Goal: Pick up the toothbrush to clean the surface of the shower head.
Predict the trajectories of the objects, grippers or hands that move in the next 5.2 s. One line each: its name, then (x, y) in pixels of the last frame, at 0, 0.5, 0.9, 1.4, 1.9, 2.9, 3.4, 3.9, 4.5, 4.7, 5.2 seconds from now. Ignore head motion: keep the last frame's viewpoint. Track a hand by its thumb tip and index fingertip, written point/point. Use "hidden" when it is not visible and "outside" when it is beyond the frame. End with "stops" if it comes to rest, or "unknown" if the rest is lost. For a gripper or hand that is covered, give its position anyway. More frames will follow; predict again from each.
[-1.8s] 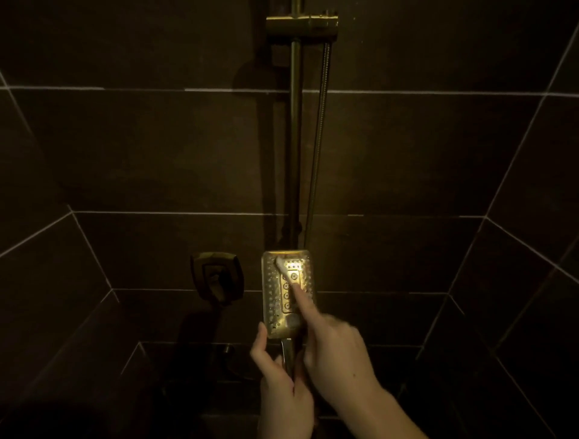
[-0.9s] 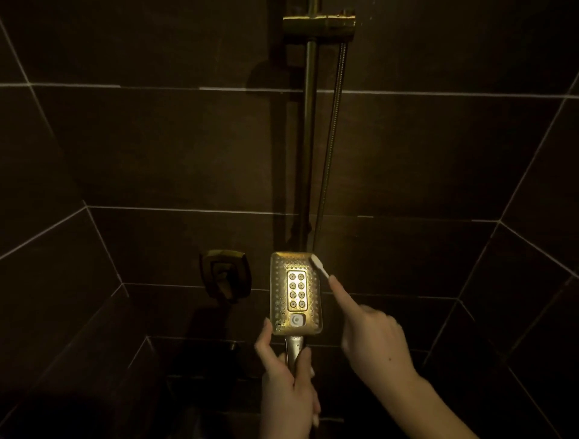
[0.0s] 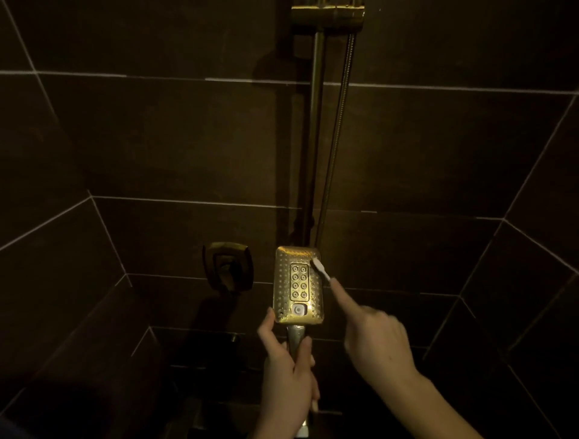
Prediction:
metal handheld shower head: (298, 308) (297, 306) (295, 301) (302, 305) (301, 305) (309, 316) (304, 319) (314, 326) (312, 301) (316, 298) (343, 325)
white toothbrush: (328, 278) (321, 295) (324, 299) (327, 267) (315, 252) (333, 267) (340, 292) (348, 289) (349, 328) (355, 325) (383, 314)
left hand: (307, 338)/(275, 300) (307, 337)/(273, 300) (307, 331)/(275, 296) (312, 338)/(278, 298) (309, 337)/(273, 297) (312, 348)/(284, 305) (308, 351)/(282, 310) (318, 360)/(290, 318) (320, 333)/(290, 292) (322, 331)/(295, 289) (342, 362)/(317, 308)
right hand: (340, 319)/(335, 268) (340, 335)/(336, 289) (335, 346)/(337, 299) (334, 312)/(340, 265) (320, 301)/(323, 250) (369, 321)/(341, 266) (364, 332)/(349, 283) (380, 327)/(360, 279) (392, 380)/(354, 319) (394, 361)/(359, 314) (429, 334)/(395, 295)

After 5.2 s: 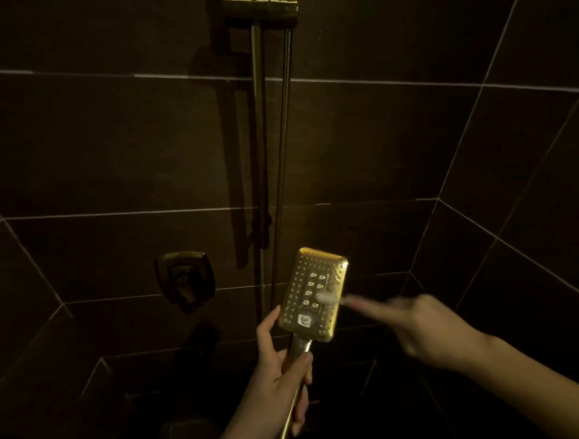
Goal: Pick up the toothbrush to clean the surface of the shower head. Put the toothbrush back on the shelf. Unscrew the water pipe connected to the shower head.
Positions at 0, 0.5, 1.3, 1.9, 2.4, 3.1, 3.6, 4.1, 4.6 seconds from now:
metal handheld shower head: (308, 318) (416, 326) outside (394, 255) (204, 113) (117, 19) (140, 11) (140, 135) (108, 342)
white toothbrush: (344, 300) (562, 402) outside outside hidden hidden hidden hidden hidden
flexible metal shower hose: (284, 145) (284, 145) (284, 145) (284, 145) (284, 145) (285, 108) (294, 70) (278, 171) (236, 357)
left hand: (311, 354)/(282, 306) (419, 369)/(394, 311) outside/(565, 370) unknown
right hand: (387, 311)/(353, 281) (574, 437)/(559, 422) outside (554, 346)/(541, 321) (288, 40)/(284, 18) outside outside (223, 83)/(229, 98) (189, 320)/(192, 321)

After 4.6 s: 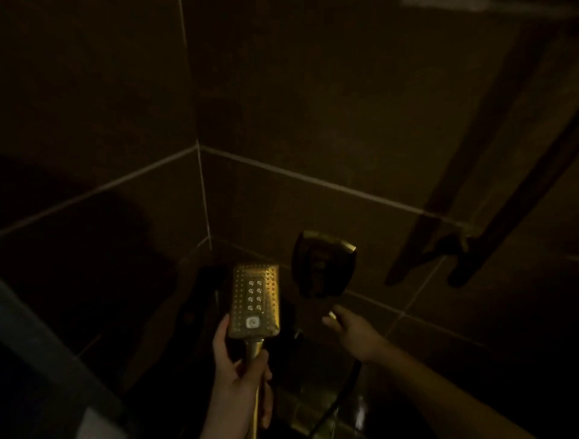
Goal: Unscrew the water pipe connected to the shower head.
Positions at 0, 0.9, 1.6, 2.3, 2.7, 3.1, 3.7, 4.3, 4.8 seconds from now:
metal handheld shower head: (254, 320) (261, 321) (267, 327) (274, 332) (275, 333) (276, 333) (277, 333) (287, 333) (281, 327)
flexible metal shower hose: (348, 385) (326, 352) (324, 350) (325, 349) (320, 349) (327, 351) (329, 359) (330, 351) (319, 363)
left hand: (265, 354)/(229, 310) (267, 344)/(243, 310) (272, 350)/(250, 316) (278, 355)/(257, 322) (282, 354)/(259, 322) (282, 355)/(260, 324) (283, 356)/(263, 321) (292, 356)/(274, 320) (285, 357)/(264, 321)
right hand: (322, 322)/(325, 325) (308, 298)/(309, 300) (307, 297)/(309, 299) (308, 298)/(309, 300) (306, 298)/(309, 298) (307, 300)/(310, 299) (308, 316)/(307, 301) (301, 296)/(302, 291) (283, 330)/(283, 316)

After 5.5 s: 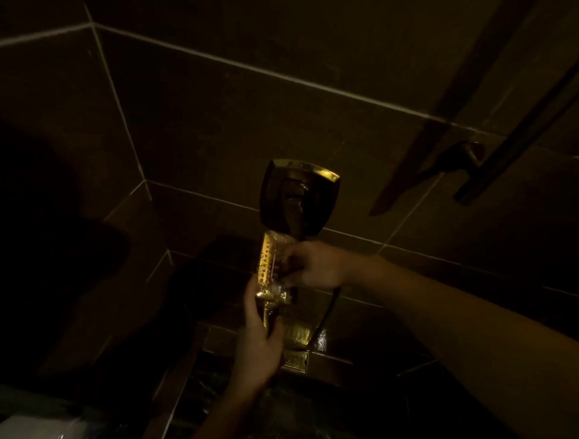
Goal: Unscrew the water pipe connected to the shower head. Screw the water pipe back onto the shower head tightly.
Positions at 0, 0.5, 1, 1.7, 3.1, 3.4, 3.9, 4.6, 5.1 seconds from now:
metal handheld shower head: (272, 284) (289, 291) (287, 295) (279, 284) (242, 280) (254, 287) (284, 330) (342, 246) (349, 243)
flexible metal shower hose: (329, 309) (323, 311) (338, 319) (333, 298) (340, 331) (405, 407) outside outside outside
left hand: (282, 318)/(256, 273) (292, 327)/(277, 276) (283, 328)/(269, 279) (290, 314)/(257, 269) (265, 308)/(265, 312) (301, 296)/(287, 291) (350, 300)/(363, 333) (458, 235)/(476, 253) (467, 237)/(477, 250)
right hand: (285, 279)/(280, 266) (298, 244)/(293, 235) (306, 263)/(304, 254) (302, 248)/(304, 241) (318, 277)/(320, 283) (389, 324)/(382, 312) outside/(463, 435) outside/(556, 370) outside/(564, 361)

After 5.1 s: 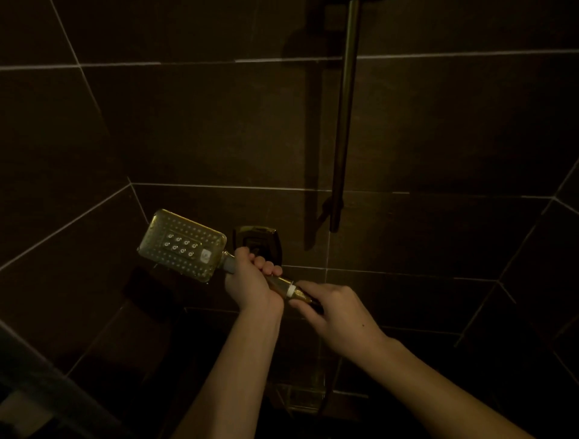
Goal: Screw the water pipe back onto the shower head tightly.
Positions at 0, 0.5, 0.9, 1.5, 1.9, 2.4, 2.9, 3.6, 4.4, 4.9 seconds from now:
metal handheld shower head: (204, 254) (205, 255) (211, 254) (206, 255) (205, 254) (206, 235) (207, 250) (219, 208) (216, 207) (233, 171)
flexible metal shower hose: (335, 373) (336, 373) (342, 368) (337, 369) (333, 369) (330, 369) (331, 373) (326, 356) (327, 353) (320, 373)
left hand: (254, 247)/(256, 251) (256, 248)/(258, 252) (261, 246)/(261, 251) (257, 245)/(258, 249) (255, 245)/(257, 250) (263, 235)/(262, 245) (251, 234)/(254, 238) (271, 216)/(269, 229) (264, 206)/(281, 229) (275, 195)/(281, 225)
right hand: (292, 303)/(286, 281) (294, 302)/(288, 283) (310, 299)/(303, 270) (301, 297)/(296, 264) (296, 297)/(289, 280) (293, 289)/(289, 300) (305, 291)/(301, 268) (290, 309)/(289, 302) (300, 286)/(300, 283) (277, 316)/(294, 309)

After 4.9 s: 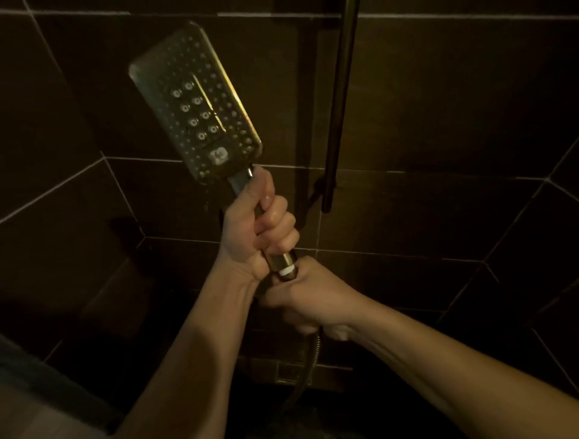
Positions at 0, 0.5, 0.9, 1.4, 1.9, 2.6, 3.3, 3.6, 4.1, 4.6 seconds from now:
metal handheld shower head: (215, 140) (204, 190) (194, 192) (212, 152) (220, 171) (244, 148) (200, 190) (219, 188) (193, 205) (172, 189)
flexible metal shower hose: (312, 362) (321, 350) (325, 343) (324, 339) (325, 342) (308, 350) (322, 330) (330, 336) (333, 339) (353, 343)
left hand: (264, 170)/(271, 204) (251, 193)/(262, 207) (238, 194)/(252, 195) (264, 173)/(266, 205) (264, 181)/(266, 213) (286, 169)/(280, 208) (244, 190)/(258, 199) (257, 195)/(267, 208) (245, 194)/(248, 207) (235, 180)/(239, 199)
right hand: (267, 303)/(285, 296) (288, 288)/(291, 268) (294, 242)/(296, 250) (283, 267)/(282, 276) (279, 288)/(298, 281) (265, 289)/(272, 283) (288, 263)/(294, 250) (292, 277)/(302, 282) (306, 265)/(307, 239) (298, 258)/(295, 231)

